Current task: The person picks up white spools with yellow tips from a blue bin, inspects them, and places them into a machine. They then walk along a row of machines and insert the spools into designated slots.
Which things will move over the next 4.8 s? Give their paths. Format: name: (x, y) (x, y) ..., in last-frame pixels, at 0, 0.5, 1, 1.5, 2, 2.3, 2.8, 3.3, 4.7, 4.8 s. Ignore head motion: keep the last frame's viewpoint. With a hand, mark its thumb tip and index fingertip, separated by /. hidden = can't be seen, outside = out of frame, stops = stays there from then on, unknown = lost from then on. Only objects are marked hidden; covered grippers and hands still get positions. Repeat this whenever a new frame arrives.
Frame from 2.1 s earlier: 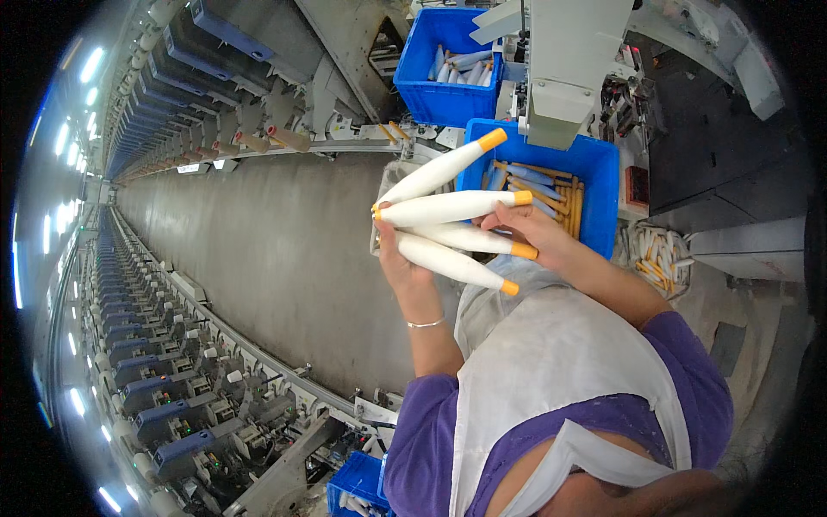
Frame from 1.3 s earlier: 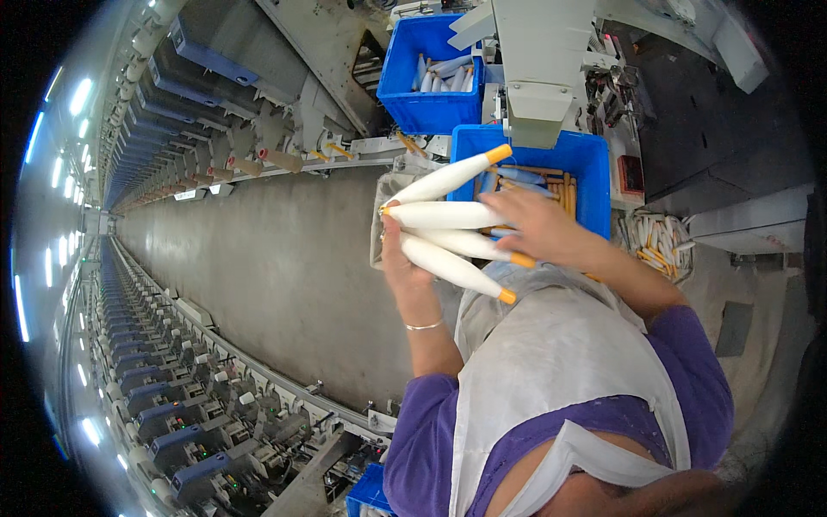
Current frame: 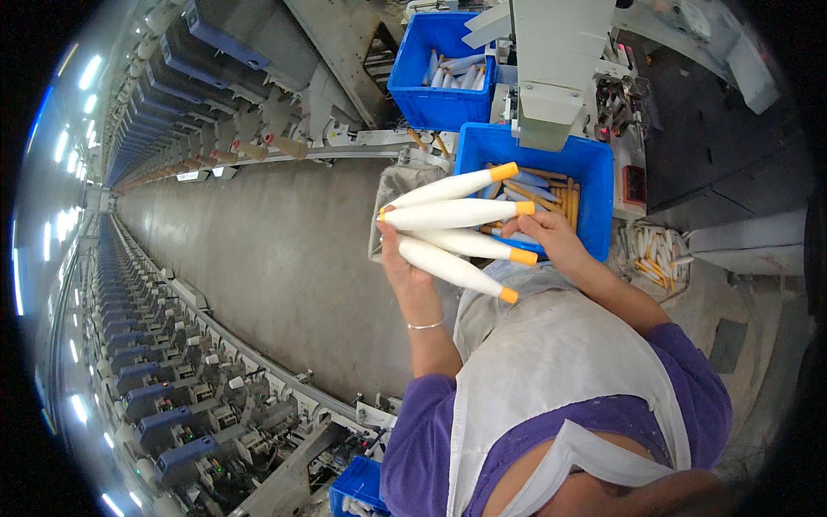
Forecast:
bunch of white spools with yellow tips: (454, 226) (440, 227) (433, 222) (419, 229) (450, 209) (408, 216) (427, 214) (454, 223) (462, 228) (462, 226)
left hand: (382, 223)/(395, 208) (366, 228)/(379, 209) (360, 230)/(370, 213) (354, 234)/(363, 217) (379, 207)/(389, 192) (341, 229)/(351, 210) (354, 221)/(364, 204) (388, 213)/(397, 198) (394, 212)/(405, 199) (397, 210)/(408, 196)
right hand: (519, 225)/(506, 233) (617, 202)/(608, 209) (687, 210)/(674, 203) (538, 243)/(542, 256) (464, 251)/(463, 260) (546, 243)/(562, 253) (696, 192)/(685, 183) (497, 235)/(482, 253) (561, 227)/(563, 228) (562, 220)/(563, 223)

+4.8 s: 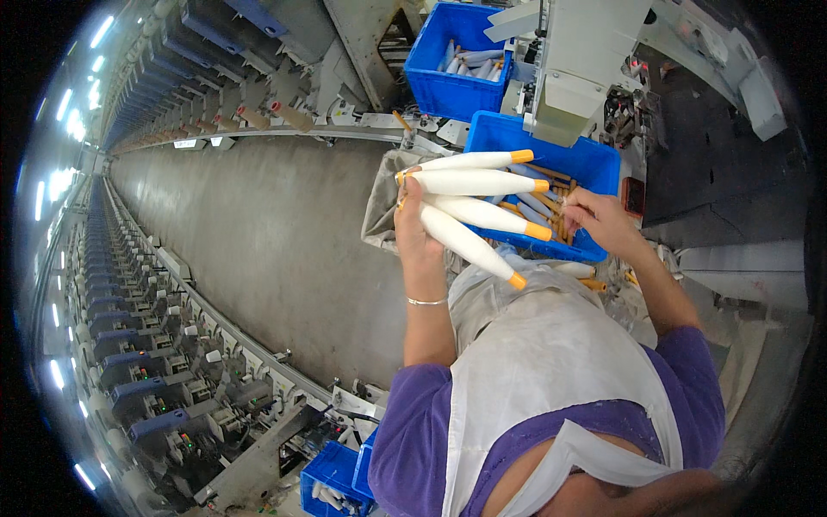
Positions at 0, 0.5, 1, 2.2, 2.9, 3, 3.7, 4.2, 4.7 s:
bunch of white spools with yellow tips: (472, 204) (473, 202) (468, 208) (449, 206) (454, 201) (450, 200) (421, 202) (458, 191) (459, 197)
left hand: (408, 180)/(419, 169) (412, 179)/(423, 171) (405, 182)/(418, 172) (396, 188)/(402, 177) (390, 184)/(399, 171) (387, 184)/(395, 170) (359, 196)/(364, 181) (400, 175)/(406, 162) (393, 180)/(399, 168)
right hand: (570, 211)/(570, 215) (529, 223)/(521, 192) (540, 239)/(543, 254) (472, 224)/(473, 200) (549, 222)/(549, 240) (552, 215)/(543, 216) (581, 209)/(594, 228) (495, 228)/(488, 194) (535, 224)/(541, 243)

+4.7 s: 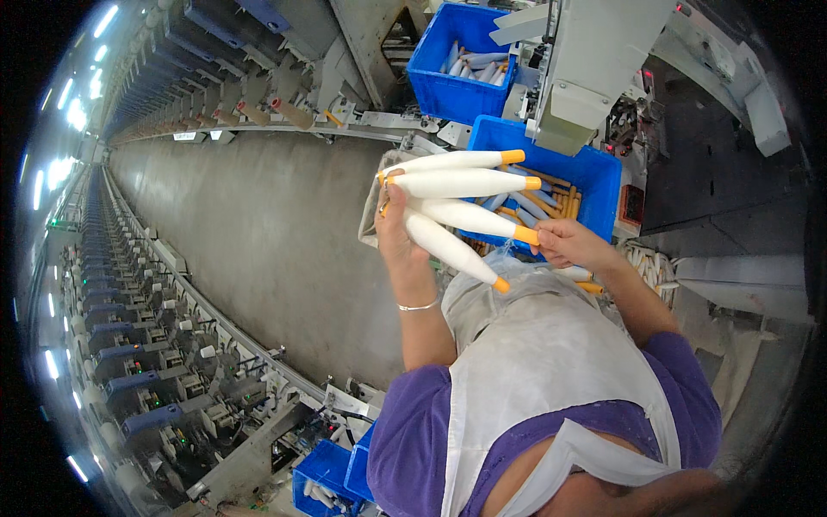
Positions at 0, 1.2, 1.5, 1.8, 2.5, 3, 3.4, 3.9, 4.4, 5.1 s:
bunch of white spools with yellow tips: (459, 206) (458, 214) (433, 202) (431, 197) (406, 205) (370, 214) (383, 193) (340, 210) (348, 199) (397, 179)
left hand: (393, 186)/(400, 174) (391, 196)/(398, 186) (361, 190)/(370, 175) (362, 193)/(372, 179) (325, 210)/(334, 190) (295, 229)/(304, 207) (304, 198)/(314, 179) (260, 226)/(268, 207) (266, 204)/(277, 185) (309, 164)/(325, 149)
right hand: (535, 235)/(540, 253) (515, 250)/(516, 252) (540, 229)/(540, 240) (573, 197)/(567, 203) (529, 220)/(531, 237) (701, 226)/(696, 217) (490, 252)/(470, 252) (711, 252)/(710, 247) (627, 225)/(620, 218) (503, 269)/(486, 239)

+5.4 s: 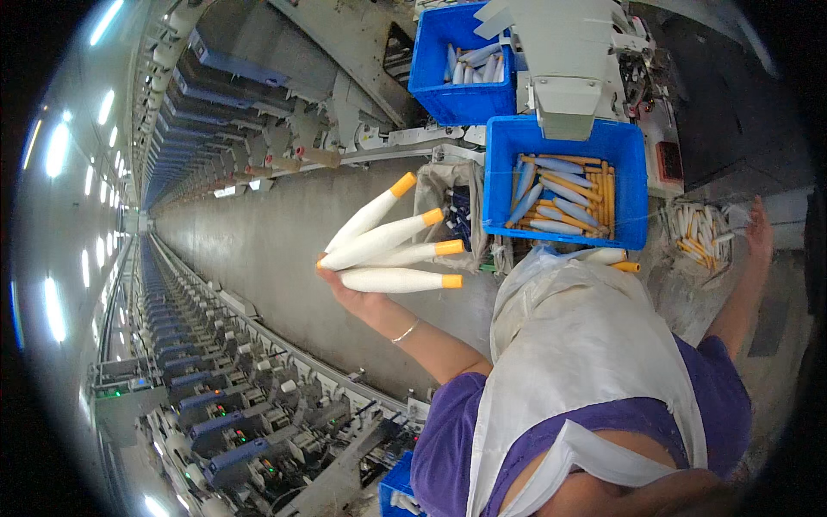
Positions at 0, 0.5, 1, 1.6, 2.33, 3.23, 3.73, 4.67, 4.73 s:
bunch of white spools with yellow tips: (386, 244) (423, 213) (398, 213) (564, 240) hidden hidden hidden hidden hidden
left hand: (321, 271)/(327, 252) (340, 222)/(352, 201) (418, 209)/(404, 206) (537, 197)/(545, 181) (580, 183)/(579, 173) (399, 344)/(413, 340) (531, 194)/(532, 197) (566, 195)/(560, 187) (572, 213)/(571, 203)
right hand: (765, 213)/(759, 200) (528, 258)/(510, 229) (596, 240)/(589, 240) (578, 282)/(556, 257) unknown

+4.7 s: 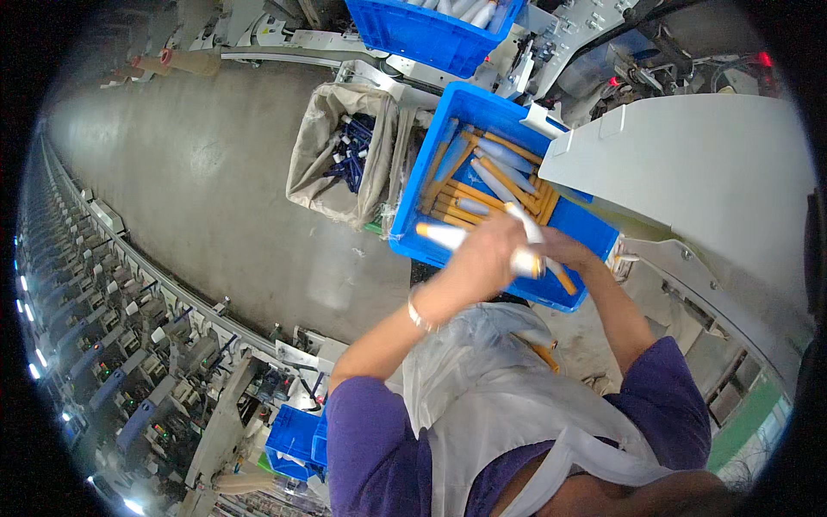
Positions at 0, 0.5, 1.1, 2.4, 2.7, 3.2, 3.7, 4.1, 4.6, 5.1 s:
bunch of white spools with yellow tips: (478, 247) (508, 298) (384, 318) (376, 373) (391, 378) (395, 324) (383, 332) (377, 322) (376, 350) (398, 334)
left hand: (514, 258)/(519, 247) (530, 316)/(525, 290) (400, 330)/(382, 308) (299, 388)/(306, 336) (313, 388)/(324, 349) (320, 304)/(334, 256) (304, 323)/(320, 282) (301, 320)/(310, 275) (297, 342)/(306, 297) (335, 324)/(342, 278)
right hand: (525, 254)/(521, 245) (558, 270)/(560, 249) (499, 196)/(501, 182) (573, 322)/(569, 328) (584, 346)/(568, 344) (444, 305)/(427, 285) (535, 287)/(535, 290) (640, 248)/(640, 236) (487, 311)/(481, 276) (466, 299)/(467, 296)

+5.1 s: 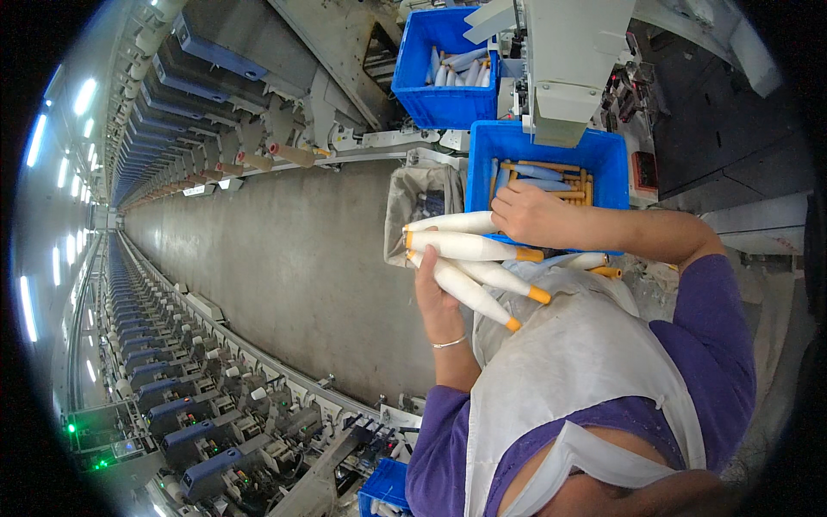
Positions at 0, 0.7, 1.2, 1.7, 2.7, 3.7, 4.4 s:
bunch of white spools with yellow tips: (473, 258) (462, 265) (446, 252) (463, 247) (419, 241) (429, 228) (437, 229)
left hand: (428, 249)/(431, 229) (407, 270)/(412, 243) (394, 257)/(401, 232) (409, 244)/(415, 222) (368, 264)/(364, 238) (380, 250)/(373, 226) (395, 249)/(388, 224)
right hand: (512, 221)/(511, 217) (578, 217)/(562, 196) (578, 218)/(582, 231) (589, 194)/(591, 206) (578, 212)/(568, 215) (643, 175)/(635, 170) (589, 228)/(591, 237)

